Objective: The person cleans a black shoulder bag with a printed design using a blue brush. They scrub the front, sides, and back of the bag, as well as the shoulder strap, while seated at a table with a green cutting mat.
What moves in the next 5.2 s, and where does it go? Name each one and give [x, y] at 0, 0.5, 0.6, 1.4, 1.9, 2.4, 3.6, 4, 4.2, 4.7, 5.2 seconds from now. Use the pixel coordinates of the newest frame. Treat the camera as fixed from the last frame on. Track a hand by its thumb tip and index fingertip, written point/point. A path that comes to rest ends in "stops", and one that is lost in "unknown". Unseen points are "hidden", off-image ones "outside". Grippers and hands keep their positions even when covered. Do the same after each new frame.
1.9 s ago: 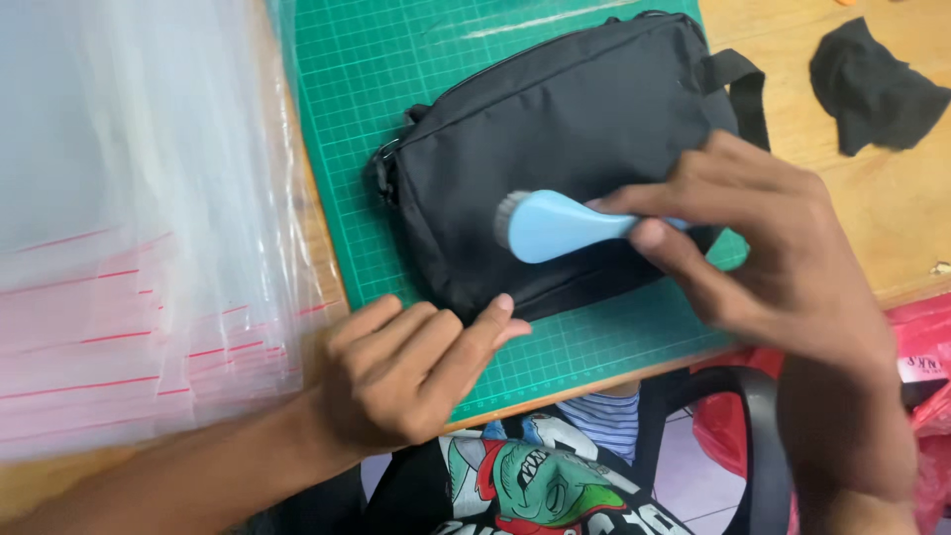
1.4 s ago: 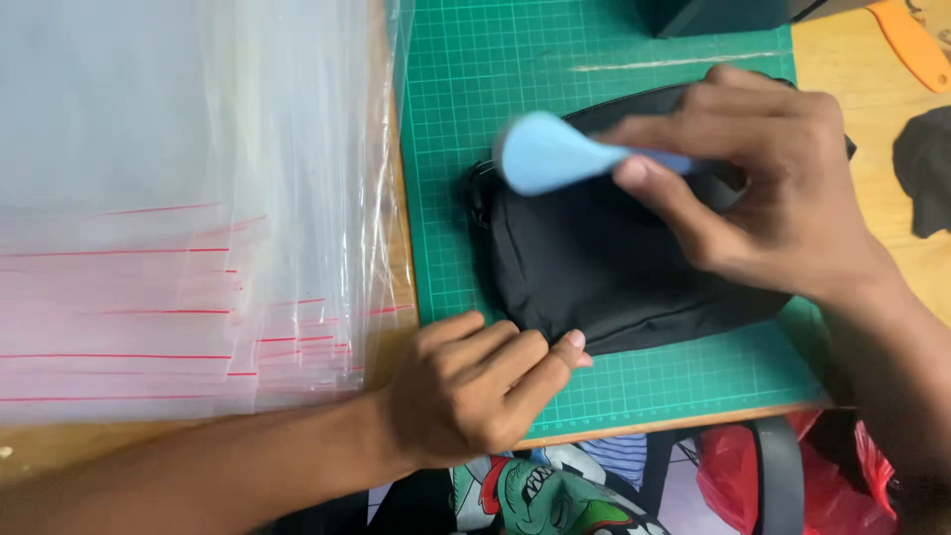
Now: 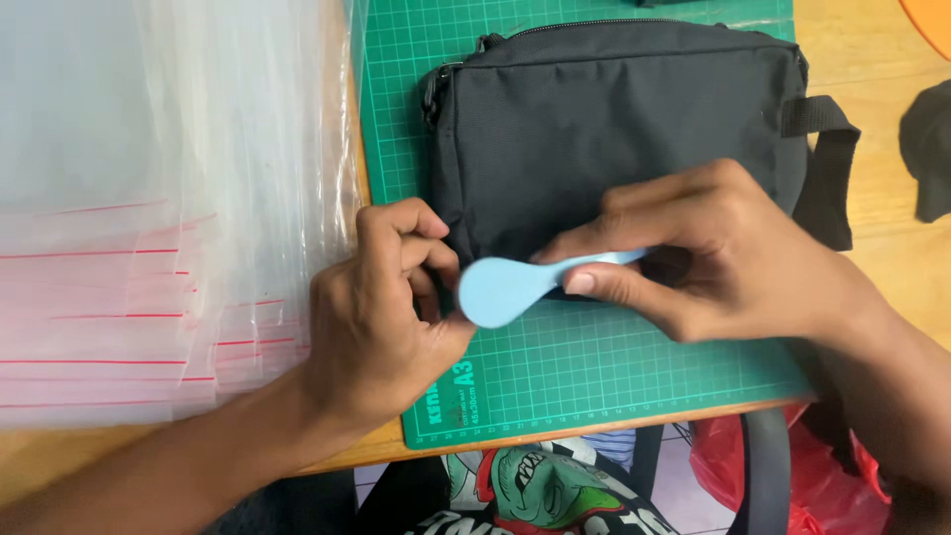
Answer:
black shoulder bag with white print: [617, 156] [612, 164] [610, 168] [587, 195] [576, 197] [551, 215] [506, 197] [507, 196] [510, 196] [515, 166] [481, 140]
light blue brush: [528, 282] [521, 140] [570, 75] [526, 168] [646, 60] outside [659, 71] [669, 18] [619, 70] [689, 108] [729, 72]
left hand: [494, 281]/[428, 238] [512, 277]/[467, 267] [512, 277]/[462, 288] [594, 423]/[536, 380] [587, 401]/[541, 292] [557, 374]/[465, 321] [549, 372]/[554, 291] [550, 372]/[552, 292] [548, 368]/[554, 294] [486, 288]/[479, 265] [416, 252]/[404, 226]
right hand: [568, 264]/[537, 238] [557, 163]/[551, 114] [592, 120]/[597, 67] [586, 205]/[554, 144] [691, 125]/[674, 45] [766, 61]/outside [702, 67]/[703, 57] [691, 45]/[691, 21] [679, 74]/[657, 47] [787, 116]/[755, 95] [784, 153]/[791, 105]

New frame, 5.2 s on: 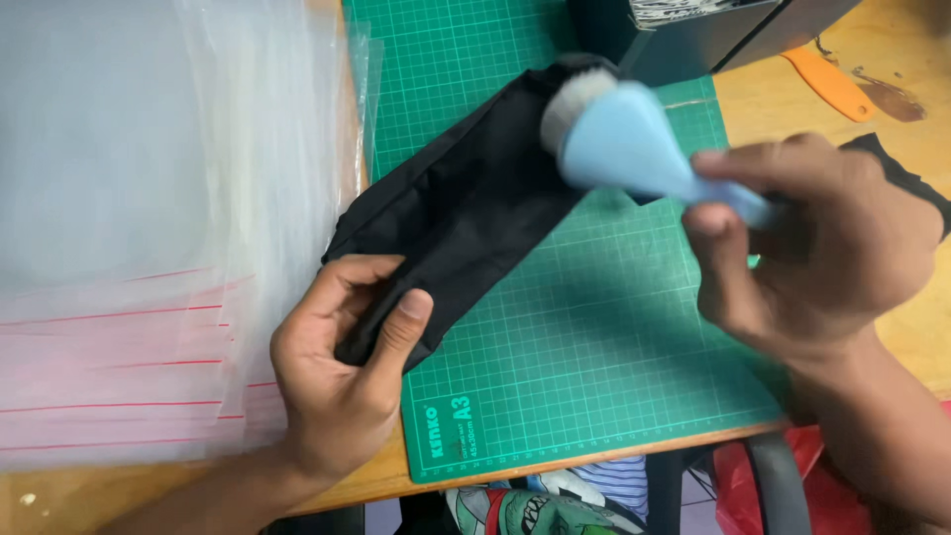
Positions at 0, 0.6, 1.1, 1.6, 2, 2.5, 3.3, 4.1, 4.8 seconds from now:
black shoulder bag with white print: [468, 208] [497, 171] [489, 172] [558, 283] [552, 266] [552, 267] [549, 272] [540, 265] [500, 233]
light blue brush: [646, 153] [542, 314] [579, 192] [516, 286] [554, 199] [637, 125] [612, 148] [492, 269] [591, 217]
left hand: [419, 297]/[409, 277] [370, 273]/[383, 286] [304, 255]/[396, 227] [478, 320]/[474, 268] [469, 309]/[469, 250] [473, 310]/[471, 252] [420, 284]/[458, 245] [386, 265]/[467, 227] [378, 277]/[402, 241]
right hand: [693, 209]/[698, 174] [611, 326]/[612, 295] [652, 243]/[650, 200] [585, 309]/[562, 269] [597, 237]/[578, 206] [671, 159]/[652, 135] [663, 189]/[645, 163] [550, 278]/[529, 270] [579, 280]/[643, 222]

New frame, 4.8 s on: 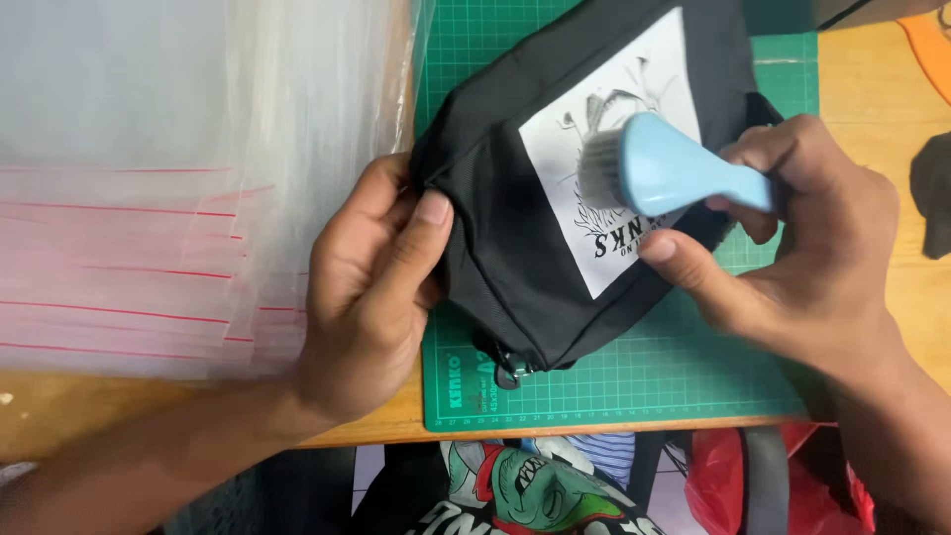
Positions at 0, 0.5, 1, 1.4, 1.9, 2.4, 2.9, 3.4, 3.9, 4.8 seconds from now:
black shoulder bag with white print: [587, 171] [440, 102] [502, 118] [533, 90] [681, 143] [596, 167] [599, 152] [546, 126] [582, 100] [537, 88]
light blue brush: [676, 171] [653, 279] [630, 243] [650, 199] [897, 250] [767, 294] outside [762, 301] [911, 119] [817, 121]
left hand: [439, 203]/[463, 167] [437, 225]/[426, 166] [522, 258]/[531, 206] [505, 239]/[492, 194] [608, 321]/[585, 240] [562, 315]/[558, 278] [549, 320]/[556, 290] [582, 352]/[583, 297] [562, 254]/[535, 199] [481, 210]/[474, 200]
right hand: [649, 240]/[735, 184] [610, 287]/[699, 263] [635, 219]/[684, 240] [585, 258]/[674, 222] [628, 262]/[741, 289] [605, 364]/[673, 271] [671, 308]/[822, 302] [606, 330]/[701, 291] [668, 213]/[789, 210] [760, 201]/[824, 270]

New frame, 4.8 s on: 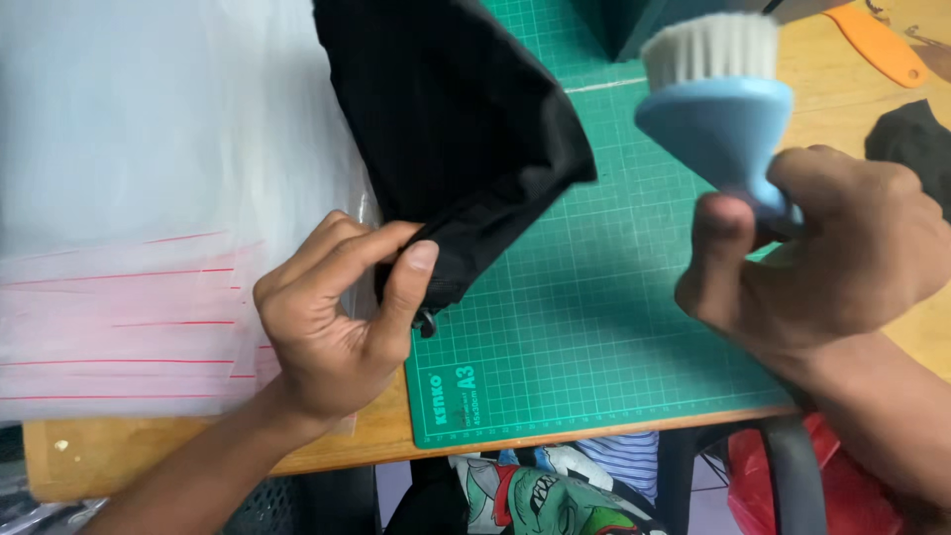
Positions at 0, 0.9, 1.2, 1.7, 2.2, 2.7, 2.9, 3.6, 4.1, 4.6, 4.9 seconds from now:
black shoulder bag with white print: [453, 134] [435, 132] [436, 127] [457, 123] [483, 137] [584, 233] [575, 246] [565, 221] [521, 166] [537, 181] [538, 180]
light blue brush: [724, 122] [563, 238] [581, 195] [601, 188] [634, 141] [539, 280] [548, 177] [599, 126] [590, 244] [517, 264] [463, 210]
left hand: [421, 242]/[416, 233] [413, 231]/[419, 231] [409, 227]/[414, 230] [475, 240]/[461, 222] [510, 259]/[497, 247] [539, 392]/[524, 384] [537, 384]/[521, 388] [530, 351]/[514, 352] [474, 283]/[498, 284] [530, 367]/[529, 335] [536, 368]/[529, 335]
right hand: [685, 201]/[764, 257] [600, 266]/[639, 241] [609, 234]/[659, 215] [622, 230]/[668, 214] [653, 158]/[693, 166] [572, 275]/[581, 260] [574, 186]/[594, 169] [622, 140]/[624, 124] [619, 239]/[612, 221] [544, 270]/[528, 243] [493, 241]/[484, 199]

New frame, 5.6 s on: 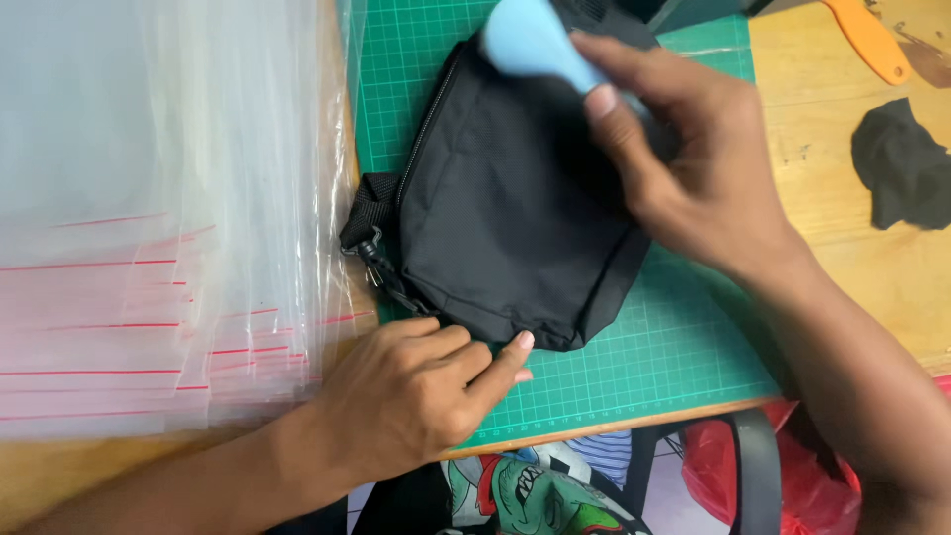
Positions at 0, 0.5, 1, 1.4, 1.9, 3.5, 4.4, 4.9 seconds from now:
black shoulder bag with white print: [520, 186] [555, 172] [592, 285] [576, 277] [583, 288] [418, 164] [479, 153] [429, 120]
light blue brush: [550, 52] [674, 8] [614, 61] [530, 169] [605, 119] hidden [763, 89] [689, 195]
left hand: [525, 368]/[523, 342] [507, 335]/[510, 248] [554, 438]/[544, 351] [479, 253]/[453, 221] [478, 260]/[450, 231] [311, 324]/[191, 266] [553, 310]/[547, 244] [397, 234]/[448, 200]
right hand: [597, 89]/[580, 39] [708, 44]/outside [659, 115]/[638, 69] [584, 219]/[560, 160] [642, 153]/[622, 107] unknown

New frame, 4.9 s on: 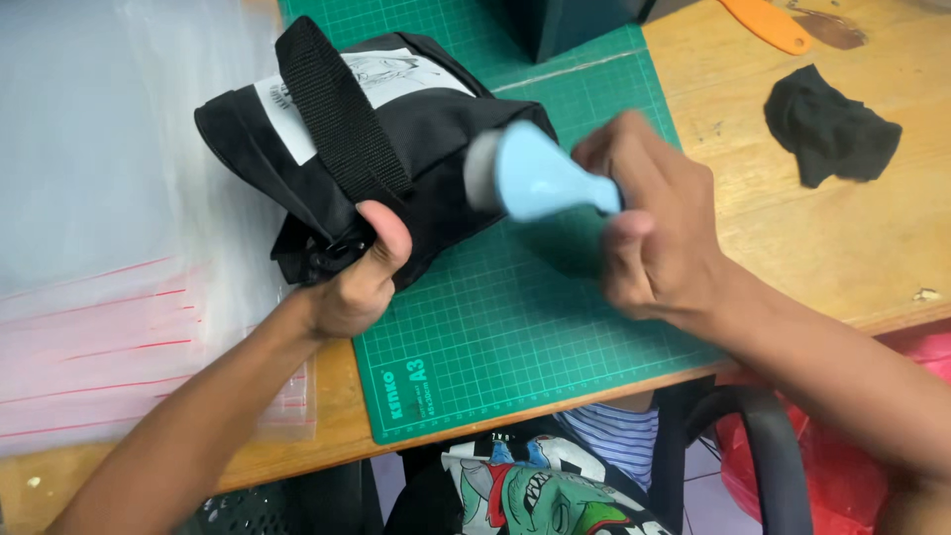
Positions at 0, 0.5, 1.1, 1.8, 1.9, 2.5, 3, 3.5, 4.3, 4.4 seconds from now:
black shoulder bag with white print: [379, 156] [383, 157] [374, 151] [348, 139] [362, 137] [382, 157] [406, 145] [404, 148] [370, 140] [370, 139]
light blue brush: [542, 175] [508, 178] [517, 136] [538, 137] [501, 198] [605, 108] [519, 205] [519, 210] [578, 124] [556, 176]
left hand: [368, 254]/[408, 221] [377, 244]/[412, 208] [394, 251]/[425, 227] [265, 195]/[416, 123] [252, 187]/[404, 110] [435, 216]/[463, 208] [399, 231]/[426, 184] [390, 230]/[399, 170] [310, 167]/[420, 135] [295, 166]/[405, 116]
right hand: [609, 231]/[592, 198] [569, 215]/[572, 207] [564, 186]/[568, 188] [584, 182]/[587, 177] [560, 211]/[561, 201] [514, 240]/[523, 148] [577, 240]/[540, 240] [562, 218]/[572, 228] [623, 148]/[642, 187] [598, 177]/[618, 208]

